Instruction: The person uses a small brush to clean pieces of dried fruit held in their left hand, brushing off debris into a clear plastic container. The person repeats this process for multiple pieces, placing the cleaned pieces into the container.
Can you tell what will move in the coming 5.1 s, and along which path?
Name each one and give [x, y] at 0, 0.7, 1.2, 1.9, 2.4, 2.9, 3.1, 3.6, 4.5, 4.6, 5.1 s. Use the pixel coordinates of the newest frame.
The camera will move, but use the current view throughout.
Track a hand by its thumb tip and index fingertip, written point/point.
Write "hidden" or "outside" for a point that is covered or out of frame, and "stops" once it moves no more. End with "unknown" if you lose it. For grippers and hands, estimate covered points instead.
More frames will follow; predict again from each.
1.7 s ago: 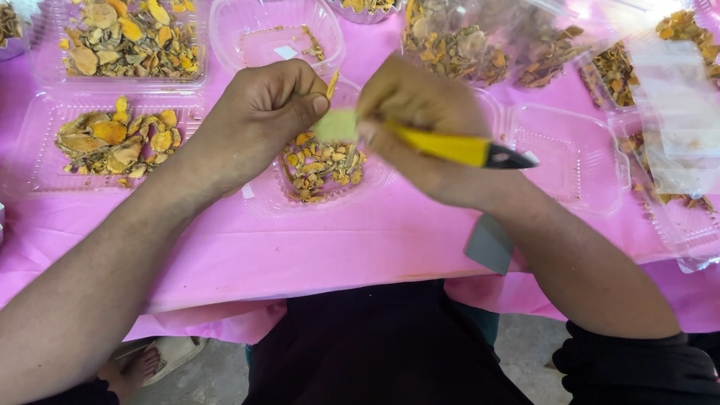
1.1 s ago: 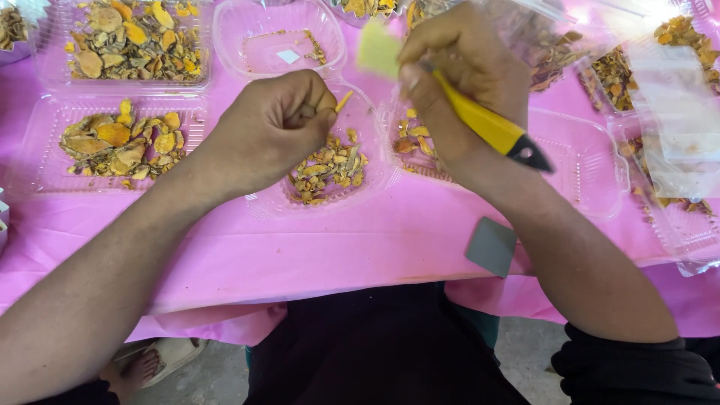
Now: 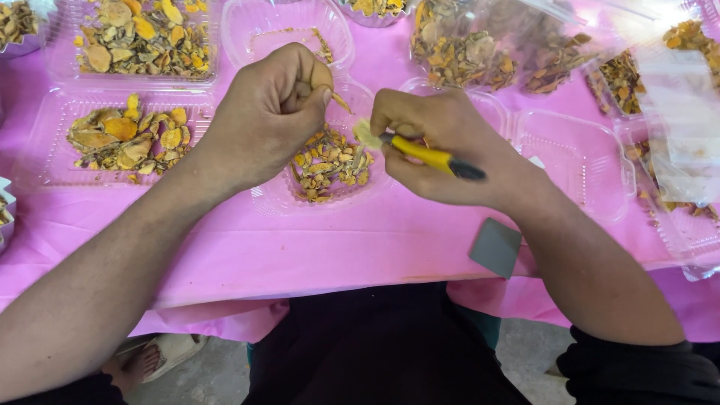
yellow-handled brush: [412, 149] [438, 117] [476, 81] [440, 99] [422, 115] [423, 113] [419, 114] [432, 134] [393, 116] [394, 120] [417, 116]
thin orange dried fruit sliver: [341, 102] [347, 105] [435, 42] hidden hidden hidden hidden hidden hidden hidden hidden
curved yellow-brown dried fruit strip: hidden hidden hidden hidden [364, 121] [362, 118] [355, 103] [337, 67] [346, 97] [351, 102] [367, 109]
left hand: [326, 95]/[319, 104] [330, 96]/[324, 108] [324, 131]/[330, 126] [338, 164]/[300, 178] [357, 124]/[349, 141] [349, 133]/[341, 146] [335, 126]/[324, 135] [324, 103]/[298, 113] [333, 119]/[322, 127] [347, 123]/[332, 137] [356, 129]/[357, 137]
right hand: [395, 151]/[386, 143] [406, 96]/[389, 100] [440, 49]/[438, 53] [427, 88]/[411, 80] [378, 98]/[382, 117] [378, 96]/[378, 110] [377, 96]/[375, 75] [392, 95]/[390, 114] [358, 122]/[362, 86] [361, 120]/[359, 95] [379, 95]/[377, 103]

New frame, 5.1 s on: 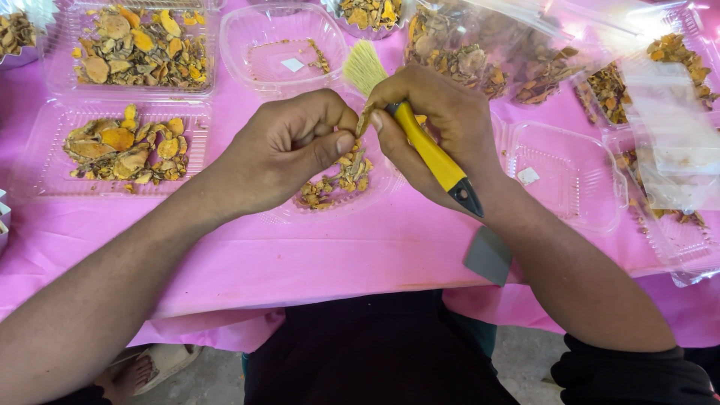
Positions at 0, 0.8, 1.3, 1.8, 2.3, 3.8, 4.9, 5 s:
yellow-handled brush: [412, 127] [472, 93] [446, 129] [445, 101] [506, 56] [414, 135] [430, 121] [401, 133]
curved yellow-brown dried fruit strip: [363, 120] [343, 76] [338, 90] [360, 100] hidden hidden hidden hidden
brown dried fruit strip: hidden hidden hidden hidden hidden [355, 126] [336, 111] [343, 116]
left hand: [352, 140]/[354, 147] [328, 99]/[309, 119] [327, 103]/[306, 124] [344, 119]/[338, 136] [355, 163]/[342, 172] [348, 125]/[354, 131] [326, 103]/[306, 127] [332, 105]/[315, 133]
right hand: [375, 108]/[373, 115] [453, 68]/[465, 34] [411, 104]/[407, 102] [402, 96]/[389, 74] [479, 50]/[460, 48] [363, 127]/[358, 137] [404, 107]/[383, 113] [349, 147]/[361, 118]

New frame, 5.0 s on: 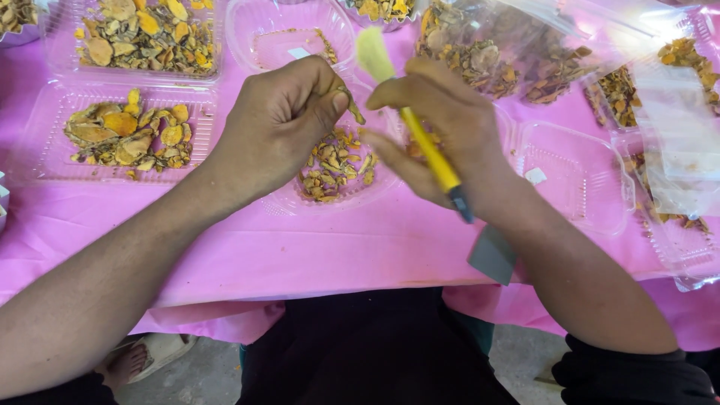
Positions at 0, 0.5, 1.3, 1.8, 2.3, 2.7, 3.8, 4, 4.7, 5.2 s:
yellow-handled brush: [413, 124] [421, 136] [421, 170] [436, 130] [493, 79] [438, 109] [461, 99] [414, 166] [420, 119] [485, 103]
brown dried fruit strip: [352, 106] [372, 108] [338, 91] [335, 92] hidden hidden hidden hidden hidden hidden
oval orange dried fruit chip: hidden hidden hidden hidden hidden hidden [343, 92] [343, 89] [367, 104] [350, 90]
left hand: [341, 94]/[323, 122] [360, 114]/[359, 128] [329, 86]/[322, 102] [331, 84]/[318, 102] [325, 117]/[323, 118] [312, 149]/[301, 147] [336, 94]/[323, 110] [336, 94]/[330, 111] [361, 118]/[355, 129] [340, 103]/[317, 119]
right hand: [359, 136]/[372, 108] [364, 123]/[377, 140] [379, 152]/[375, 157] [390, 103]/[380, 117] [452, 59]/[458, 68] [416, 99]/[408, 101] [434, 82]/[451, 56] [393, 160]/[373, 150] [378, 104]/[375, 108] [447, 60]/[462, 34]

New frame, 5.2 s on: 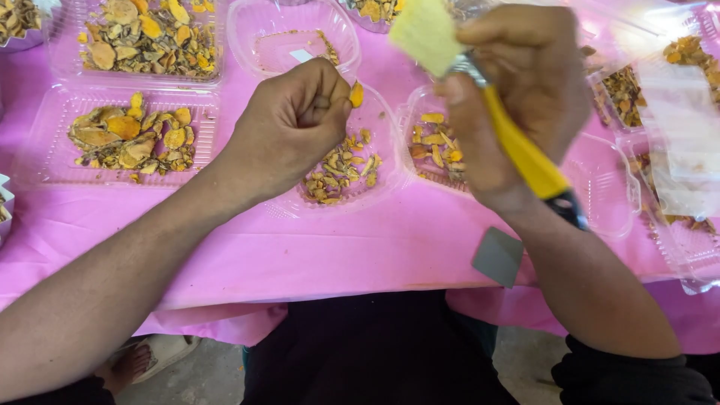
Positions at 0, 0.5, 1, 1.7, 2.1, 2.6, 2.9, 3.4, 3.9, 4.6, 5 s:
yellow-handled brush: [493, 108] [478, 107] [421, 135] [417, 141] [402, 149] [398, 153] [412, 129] [441, 145] [444, 152] [408, 133] [420, 144]
oval orange dried fruit chip: [356, 94] [351, 91] [374, 121] hidden hidden hidden hidden hidden hidden hidden hidden
orange-brown dried fruit sliver: hidden hidden hidden hidden hidden hidden [366, 141] [357, 102] [356, 97] [364, 119] [367, 122]
left hand: [346, 107]/[323, 123] [342, 104]/[321, 118] [366, 135]/[356, 148] [361, 184]/[360, 176] [323, 182]/[331, 191] [337, 186]/[327, 188] [343, 155]/[343, 163] [347, 108]/[339, 129] [346, 106]/[334, 125] [360, 121]/[352, 137] [357, 125]/[353, 134]
right hand: [454, 66]/[470, 40] [449, 77]/[458, 51] [372, 127]/[382, 128] [397, 130]/[378, 128] [413, 154]/[367, 147] [407, 158]/[372, 154] [387, 118]/[372, 96] [392, 131]/[389, 121] [396, 139]/[390, 138] [368, 129]/[368, 107] [374, 123]/[380, 137]

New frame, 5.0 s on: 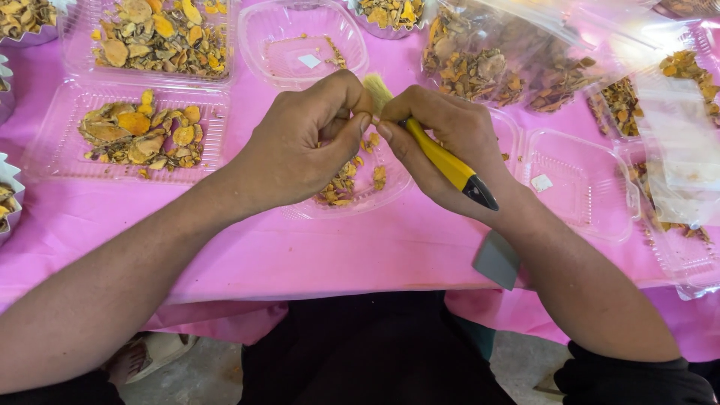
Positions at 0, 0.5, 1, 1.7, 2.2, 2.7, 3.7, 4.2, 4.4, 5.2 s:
yellow-handled brush: [425, 142] [429, 138] [458, 130] [472, 110] [440, 124] [429, 133] [425, 138] [398, 153] [403, 148] [425, 141]
orange-brown dried fruit sliver: [375, 120] [367, 127] [350, 105] hidden hidden hidden hidden hidden hidden hidden
left hand: [364, 123]/[360, 131] [353, 134]/[343, 135] [340, 103]/[330, 110] [359, 127]/[359, 118] [324, 146]/[317, 163] [371, 125]/[357, 137] [342, 133]/[341, 130] [326, 169]/[318, 183] [337, 153]/[340, 167] [367, 128]/[365, 140]
right hand: [381, 121]/[387, 135] [393, 114]/[396, 93] [422, 105]/[428, 86] [437, 88]/[438, 97] [421, 102]/[409, 110] [382, 122]/[390, 133] [387, 120]/[383, 124] [374, 144]/[368, 135] [375, 141]/[368, 133] [378, 127]/[378, 135]

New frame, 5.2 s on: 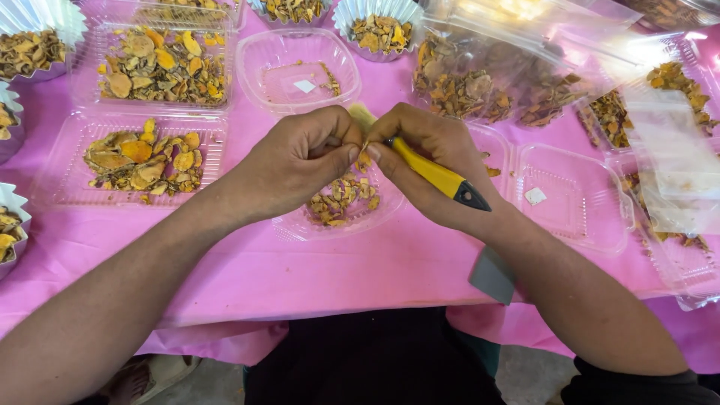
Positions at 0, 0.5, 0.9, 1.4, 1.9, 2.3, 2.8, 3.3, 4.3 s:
yellow-handled brush: [413, 159] [410, 158] [447, 131] [439, 139] [393, 153] [410, 146] [415, 153] [418, 142] [406, 154]
small orange dried fruit chip: [363, 154] [364, 150] [339, 117] [341, 116] [359, 143] [363, 142] [363, 139] hidden hidden
left hand: [359, 148]/[356, 159] [355, 151]/[350, 156] [328, 134]/[317, 138] [332, 138]/[318, 135] [347, 144]/[352, 149] [356, 144]/[352, 154] [360, 154]/[354, 160] [341, 167]/[347, 173] [366, 149]/[358, 161]
right hand: [368, 147]/[368, 155] [365, 146]/[369, 157] [421, 105]/[441, 83] [409, 114]/[422, 107] [364, 148]/[357, 137] [364, 142]/[369, 132] [364, 142]/[373, 146] [390, 125]/[375, 124] [360, 158]/[365, 163]

